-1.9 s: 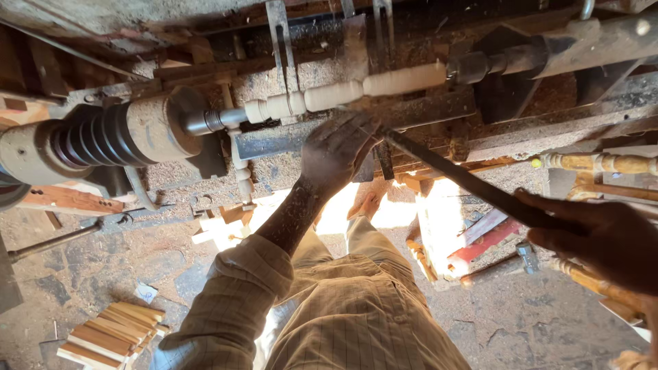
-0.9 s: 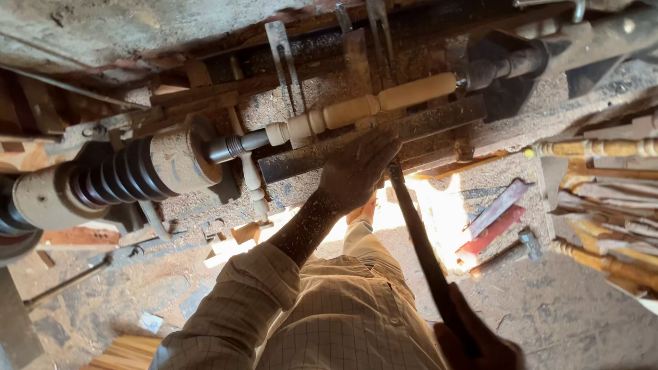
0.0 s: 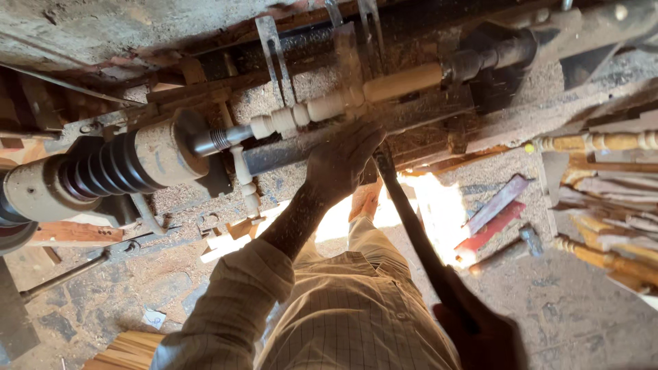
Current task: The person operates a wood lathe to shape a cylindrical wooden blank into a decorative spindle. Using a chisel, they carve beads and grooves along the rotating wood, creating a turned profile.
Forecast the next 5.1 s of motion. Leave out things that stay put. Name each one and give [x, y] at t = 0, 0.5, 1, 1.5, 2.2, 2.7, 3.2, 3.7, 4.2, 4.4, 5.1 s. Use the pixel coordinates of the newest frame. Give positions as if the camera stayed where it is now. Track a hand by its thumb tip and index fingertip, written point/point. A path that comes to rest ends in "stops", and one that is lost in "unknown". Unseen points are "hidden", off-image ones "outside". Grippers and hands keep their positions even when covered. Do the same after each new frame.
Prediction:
long dark turning chisel: [413, 224] [400, 233] [414, 228] [441, 208] [404, 231] [448, 188] [388, 231] [433, 215] [449, 193] [424, 220] [370, 237]
right hand: [438, 312]/[451, 272] [408, 321]/[431, 279] [432, 318]/[450, 276] [490, 286]/[490, 246] [423, 317]/[437, 273] [519, 248]/[507, 211] [401, 324]/[418, 275] [488, 305]/[487, 262] [528, 264]/[524, 243] [474, 314]/[475, 272] [352, 319]/[384, 282]

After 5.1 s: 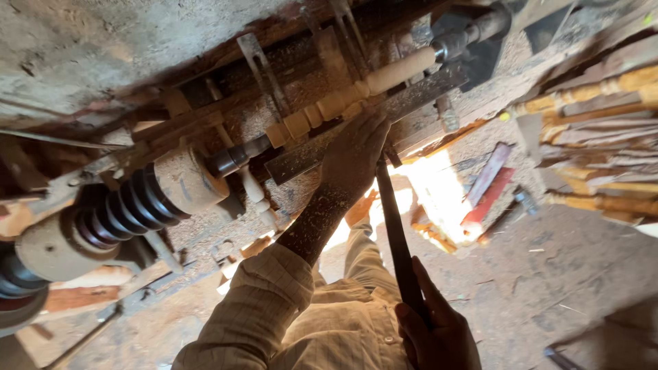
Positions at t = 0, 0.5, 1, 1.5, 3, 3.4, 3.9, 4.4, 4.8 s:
long dark turning chisel: [395, 224] [444, 192] [458, 151] [425, 204] [433, 162] [447, 162] [442, 170] [435, 199] [413, 218]
left hand: [381, 140]/[386, 121] [384, 134]/[391, 117] [384, 131]/[382, 115] [373, 152]/[377, 130] [326, 134]/[344, 114] [354, 126]/[367, 110] [366, 138]/[374, 113] [377, 137]/[384, 117] [371, 140]/[381, 125]
right hand: [398, 307]/[417, 265] [503, 279]/[494, 232] [536, 187]/[521, 168] [471, 287]/[467, 239] [501, 202]/[470, 166] [511, 197]/[484, 166] [514, 224]/[492, 187] [478, 264]/[470, 225] [427, 297]/[437, 247]

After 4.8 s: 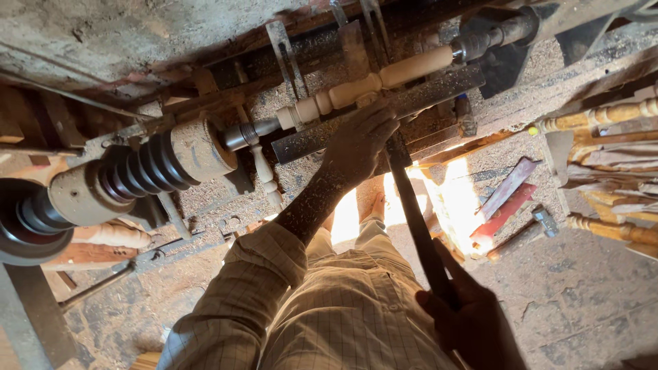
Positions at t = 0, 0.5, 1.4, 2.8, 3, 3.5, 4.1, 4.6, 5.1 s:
long dark turning chisel: [414, 216] [458, 181] [412, 210] [442, 196] [436, 202] [429, 202] [488, 172] [495, 164] [471, 181]
left hand: [383, 134]/[394, 121] [391, 129]/[397, 114] [385, 137]/[394, 119] [396, 128]/[405, 115] [384, 133]/[399, 117] [385, 129]/[401, 116] [424, 122]/[425, 104] [419, 114]/[432, 97] [427, 115]/[444, 96]
right hand: [418, 295]/[436, 249] [515, 236]/[496, 200] [424, 301]/[437, 246] [473, 271]/[477, 222] [461, 277]/[467, 227] [451, 282]/[458, 237] [534, 233]/[523, 188] [541, 226]/[529, 183] [495, 254]/[503, 209]

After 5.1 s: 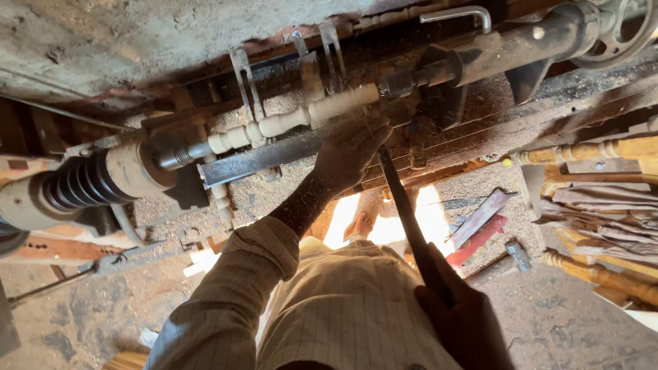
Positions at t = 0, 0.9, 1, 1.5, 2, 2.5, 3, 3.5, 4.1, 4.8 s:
long dark turning chisel: [407, 214] [436, 212] [445, 203] [455, 167] [388, 222] [395, 226] [412, 210] [372, 226] [416, 217] [438, 211]
left hand: [375, 146]/[388, 130] [387, 146]/[397, 134] [389, 139]/[397, 130] [372, 134]/[371, 119] [361, 156]/[375, 141] [370, 156]/[376, 144] [357, 148]/[367, 135] [361, 155]/[371, 140] [375, 153]/[385, 139] [379, 148]/[390, 135]
right hand: [420, 289]/[435, 244] [461, 295]/[473, 246] [485, 281]/[490, 234] [516, 212]/[500, 175] [399, 307]/[420, 266] [402, 312]/[423, 267] [454, 291]/[460, 249] [370, 316]/[398, 277] [437, 309]/[455, 257] [488, 295]/[489, 253]

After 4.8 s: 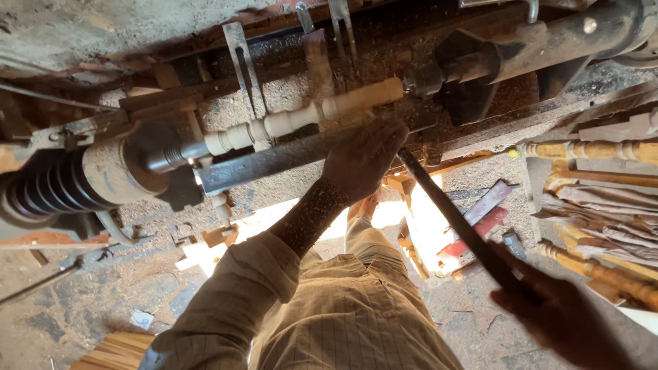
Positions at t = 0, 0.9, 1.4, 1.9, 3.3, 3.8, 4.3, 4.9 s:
long dark turning chisel: [452, 213] [403, 229] [457, 212] [467, 201] [413, 220] [431, 213] [484, 188] [400, 223]
left hand: [392, 144]/[406, 130] [407, 149]/[416, 137] [393, 143]/[413, 131] [391, 147]/[404, 127] [405, 144]/[419, 128] [400, 142]/[414, 124] [397, 132]/[409, 117] [393, 145]/[410, 125]
right hand: [497, 299]/[499, 254] [387, 317]/[422, 280] [505, 309]/[506, 260] [524, 275]/[517, 235] [406, 315]/[437, 273] [443, 307]/[461, 257] [529, 249]/[518, 216] [387, 310]/[419, 269]

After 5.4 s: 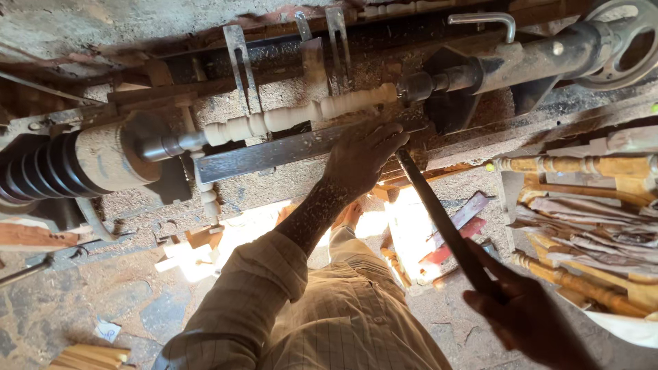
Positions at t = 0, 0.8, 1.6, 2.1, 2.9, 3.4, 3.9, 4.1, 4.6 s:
long dark turning chisel: [438, 214] [418, 209] [415, 226] [448, 200] [412, 208] [376, 228] [429, 209] [442, 192] [437, 218]
left hand: [397, 146]/[404, 137] [377, 147]/[384, 137] [383, 159]/[397, 148] [385, 144]/[393, 134] [365, 146]/[377, 136] [379, 151]/[387, 139] [371, 145]/[379, 135] [360, 143]/[374, 131] [359, 148]/[373, 133]
right hand: [464, 298]/[474, 249] [458, 293]/[460, 246] [429, 324]/[447, 278] [504, 278]/[494, 233] [450, 293]/[452, 249] [365, 320]/[397, 279] [475, 289]/[475, 245] [502, 257]/[484, 214] [485, 292]/[479, 248]

